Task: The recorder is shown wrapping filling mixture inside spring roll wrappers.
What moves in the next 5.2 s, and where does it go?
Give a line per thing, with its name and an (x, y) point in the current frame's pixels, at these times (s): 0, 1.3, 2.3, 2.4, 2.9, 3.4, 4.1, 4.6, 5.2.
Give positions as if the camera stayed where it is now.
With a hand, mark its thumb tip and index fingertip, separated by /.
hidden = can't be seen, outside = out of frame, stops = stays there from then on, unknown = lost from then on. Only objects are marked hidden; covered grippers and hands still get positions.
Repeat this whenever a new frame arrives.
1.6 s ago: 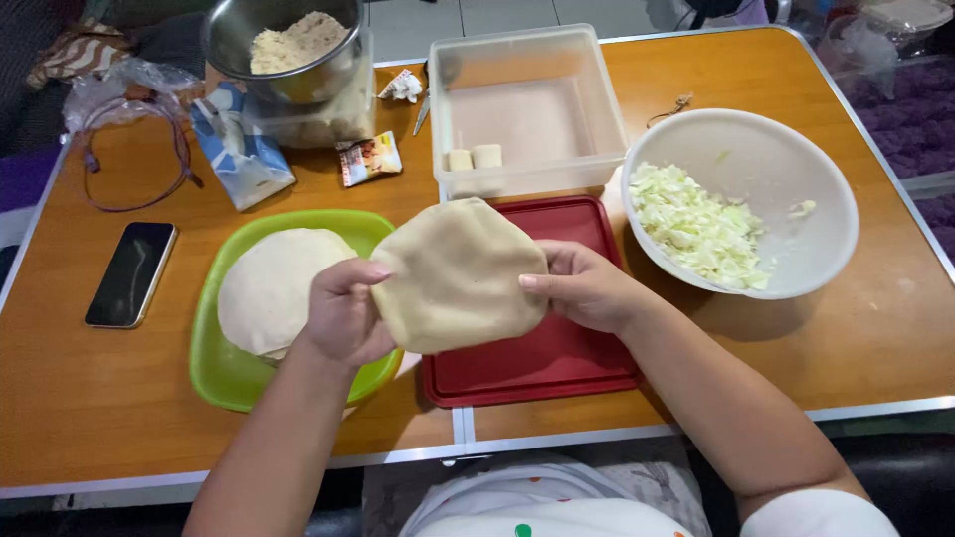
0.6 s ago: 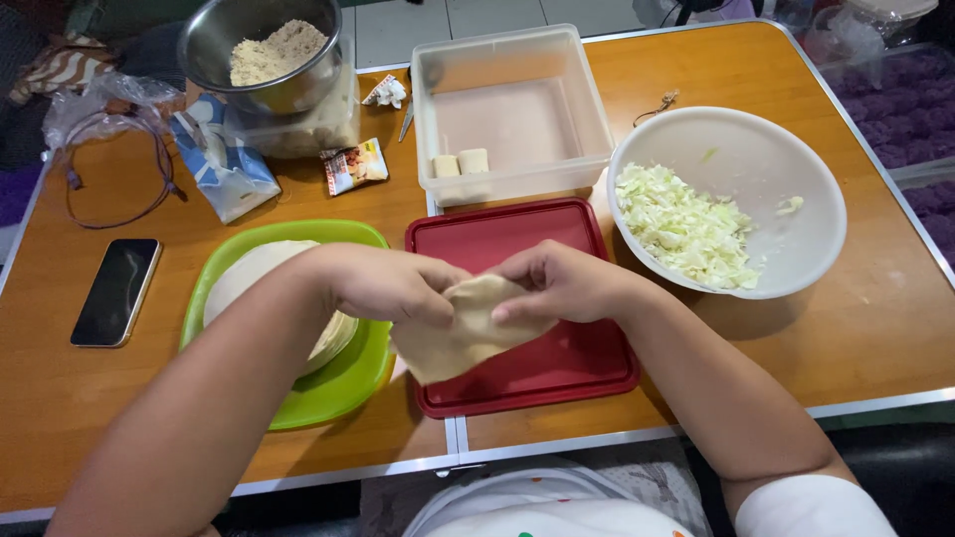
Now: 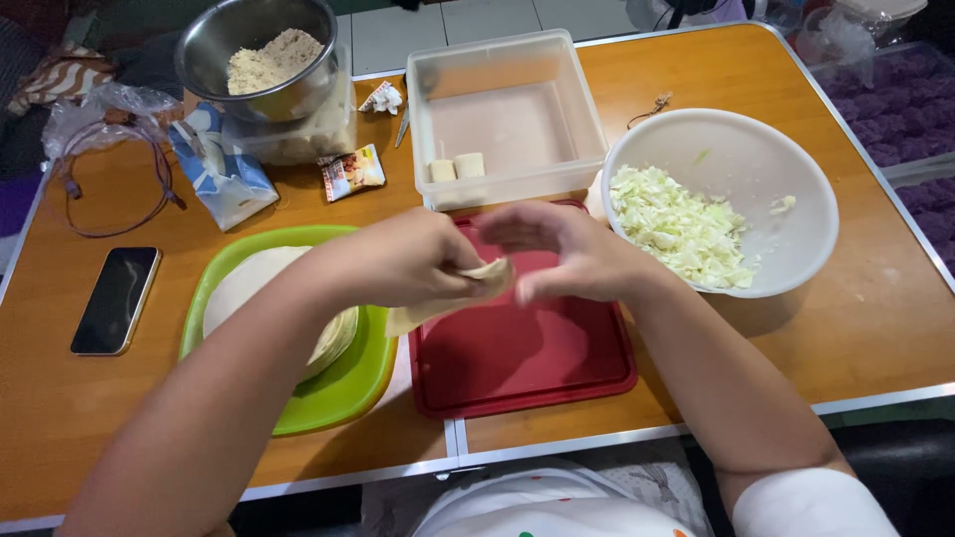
round spring roll wrapper: (455, 298) (513, 300) (517, 321) (526, 319) (508, 308) (509, 294) stops
left hand: (484, 291)/(466, 290) (435, 251)/(517, 288) (457, 291)/(484, 269) (461, 289)/(485, 275) (463, 273)/(472, 262) (461, 267)/(463, 254) (454, 266)/(453, 257) (458, 268)/(455, 262) (501, 315)/(504, 271)
right hand: (509, 305)/(480, 226) (575, 304)/(512, 238) (561, 285)/(531, 263) (553, 278)/(523, 259) (539, 263)/(516, 246) (540, 258)/(530, 242) (544, 257)/(545, 245) (542, 255)/(548, 243) (528, 257)/(531, 248)

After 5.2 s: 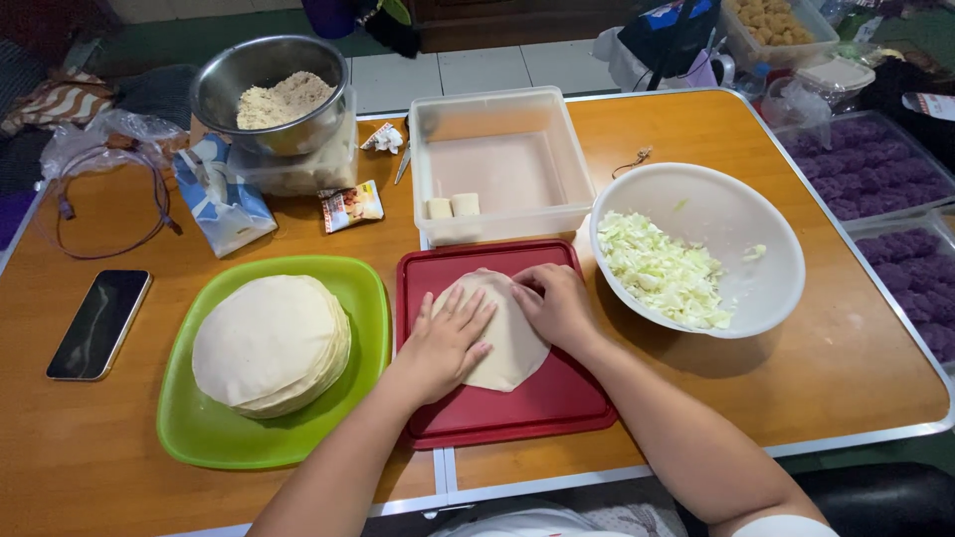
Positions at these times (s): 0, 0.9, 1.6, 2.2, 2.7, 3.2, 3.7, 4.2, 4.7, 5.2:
white plastic bowl: (697, 251) (697, 251) (697, 251) (697, 251) (697, 251) (697, 251) (697, 251) (697, 251) (698, 249) (572, 350)
shredded cabbage: (661, 268) (661, 268) (661, 268) (661, 268) (661, 268) (661, 268) (661, 268) (661, 268) (668, 278) (556, 361)
left hand: (489, 345)/(492, 302) (474, 397)/(470, 371) (477, 396)/(469, 367) (469, 371)/(473, 365) (486, 361)/(491, 306) (497, 376)/(497, 317) (494, 363)/(499, 319) (519, 352)/(535, 322) (622, 268)/(620, 252) (463, 365)/(486, 356)
right hand: (516, 289)/(518, 281) (528, 284)/(521, 261) (497, 381)/(500, 372) (500, 369)/(501, 367) (513, 372)/(512, 362) (645, 266)/(634, 244) (641, 254)/(636, 209) (645, 245)/(638, 229) (648, 258)/(642, 239) (581, 307)/(574, 297)

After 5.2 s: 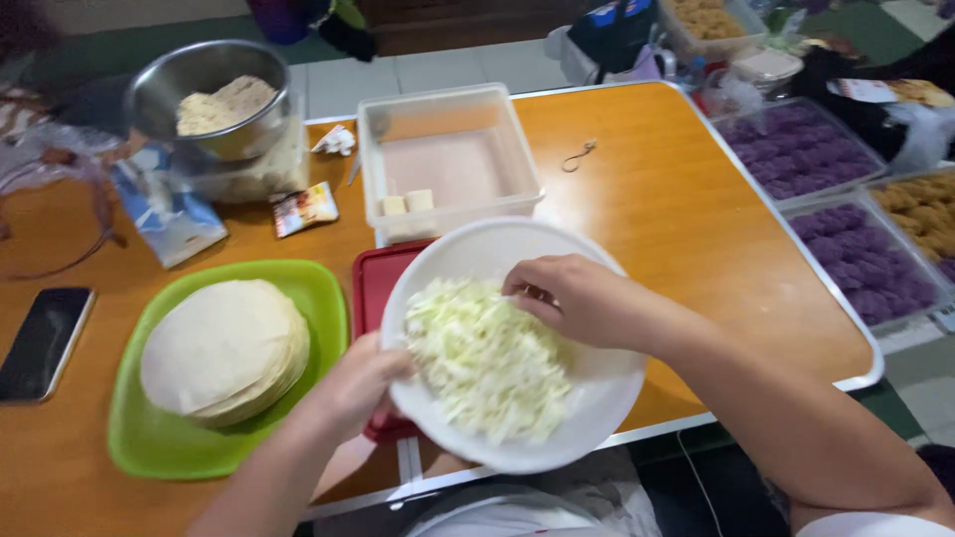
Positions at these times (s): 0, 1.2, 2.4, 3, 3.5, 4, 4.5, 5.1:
white plastic bowl: (513, 345) (432, 374) stops
shredded cabbage: (483, 355) (406, 398) (409, 399) (408, 393) (412, 400) (403, 395) (404, 397) (405, 405)
left hand: (411, 366)/(435, 356) (420, 344)/(420, 337) (432, 369)/(426, 320) (412, 364)/(415, 361) (430, 369)/(426, 350) (395, 369)/(389, 369) (386, 375)/(391, 361) (347, 384)/(352, 380)
right hand: (517, 302)/(512, 293) (428, 338)/(428, 334) (464, 354)/(454, 341) (448, 351)/(433, 342) (428, 373)/(446, 369) (440, 372)/(448, 357) (428, 367)/(427, 359) (398, 385)/(396, 372)

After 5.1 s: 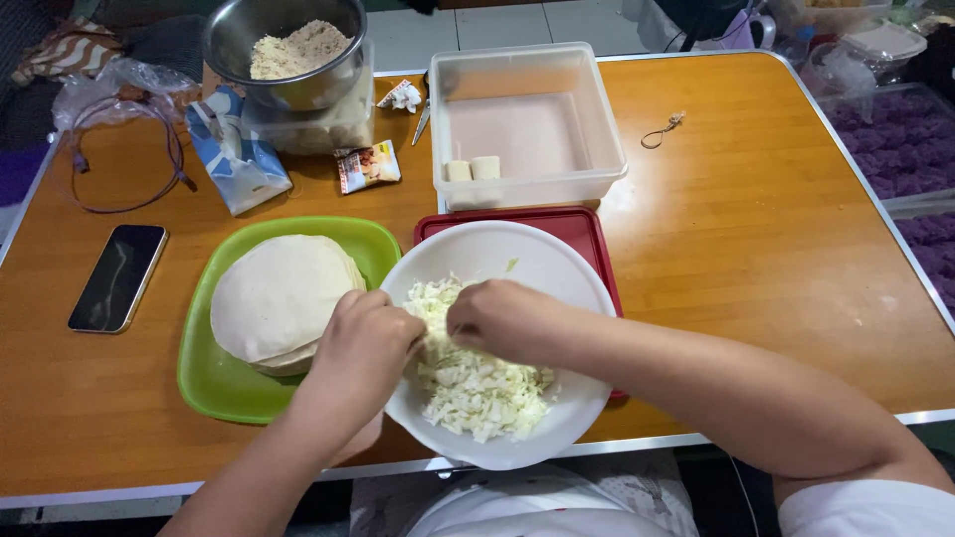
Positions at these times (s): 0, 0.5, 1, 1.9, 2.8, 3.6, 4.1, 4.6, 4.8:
white plastic bowl: (497, 345) (497, 345) (497, 345) (473, 353) (508, 337) (516, 340) stops
red plastic lid: (576, 239) (576, 239) (576, 239) (565, 237) (693, 314) (695, 306) stops
shredded cabbage: (477, 373) (484, 369) (478, 365) (458, 368) (486, 353) (509, 367) stops
left hand: (406, 342)/(410, 339) (475, 335)/(474, 288) (451, 332)/(445, 317) (368, 384)/(345, 343) (413, 367)/(391, 338) (483, 338)/(471, 316) (490, 306)/(501, 301) (495, 312)/(480, 312) (487, 308)/(492, 298)
right hand: (456, 349)/(454, 336) (481, 319)/(480, 310) (513, 334)/(500, 320) (593, 284)/(602, 278) (763, 279)/(796, 270) (518, 304)/(509, 297) (530, 307)/(532, 287) (498, 307)/(504, 309) (501, 296)/(504, 313)

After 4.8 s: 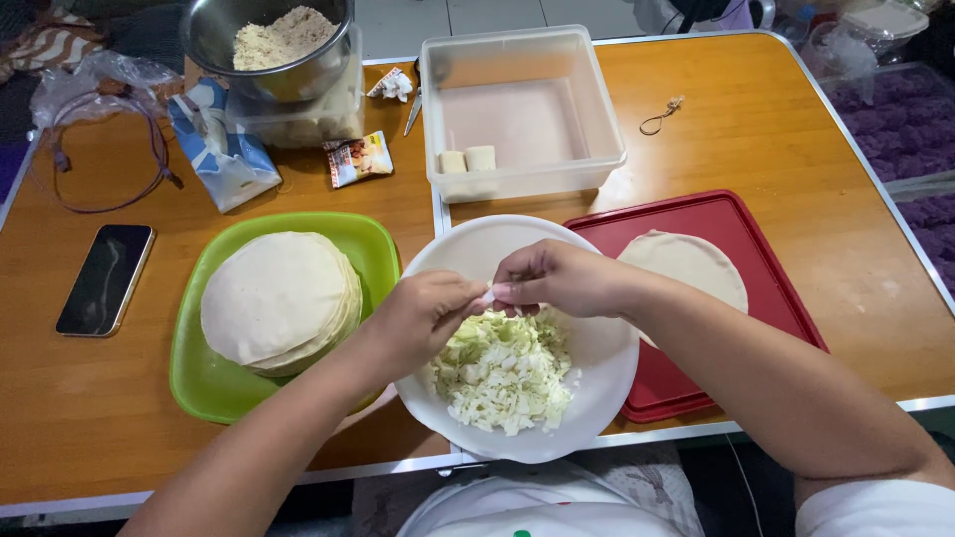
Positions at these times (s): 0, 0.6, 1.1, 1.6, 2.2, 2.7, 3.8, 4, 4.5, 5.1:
shredded cabbage: (501, 367) (502, 366) (500, 367) (496, 366) (487, 354) (499, 370) (495, 368) (492, 366) (494, 368) (497, 374)
left hand: (483, 307)/(487, 297) (470, 341)/(460, 325) (482, 363)/(480, 334) (470, 323)/(471, 310) (433, 383)/(440, 356) (456, 365)/(476, 306) (470, 298)/(473, 288) (459, 321)/(453, 304) (468, 309)/(459, 285) (477, 307)/(478, 298)
right hand: (497, 294)/(501, 312) (497, 324)/(504, 300) (498, 307)/(492, 306) (497, 326)/(498, 320) (478, 390)/(467, 380) (509, 329)/(497, 314) (496, 293)/(497, 291) (502, 322)/(505, 312) (485, 308)/(492, 310) (484, 312)/(488, 311)

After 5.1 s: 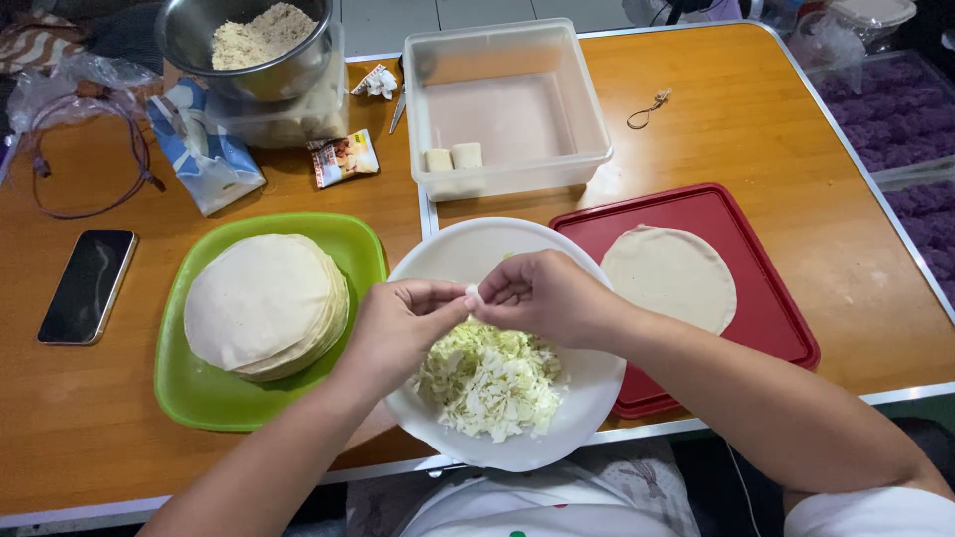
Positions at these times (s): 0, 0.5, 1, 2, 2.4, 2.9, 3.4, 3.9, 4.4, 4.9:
left hand: (469, 305)/(470, 296) (474, 307)/(475, 304) (458, 308)/(478, 323) (442, 360)/(482, 319) (450, 369)/(464, 337) (455, 342)/(470, 317) (470, 415)/(478, 307) (452, 327)/(461, 305) (457, 335)/(459, 324) (450, 356)/(475, 295)
right hand: (476, 310)/(480, 309) (490, 313)/(489, 312) (503, 339)/(487, 321) (514, 341)/(480, 298) (509, 343)/(502, 338) (537, 312)/(511, 292) (537, 419)/(470, 295) (523, 329)/(513, 294) (528, 337)/(523, 314) (518, 326)/(509, 299)

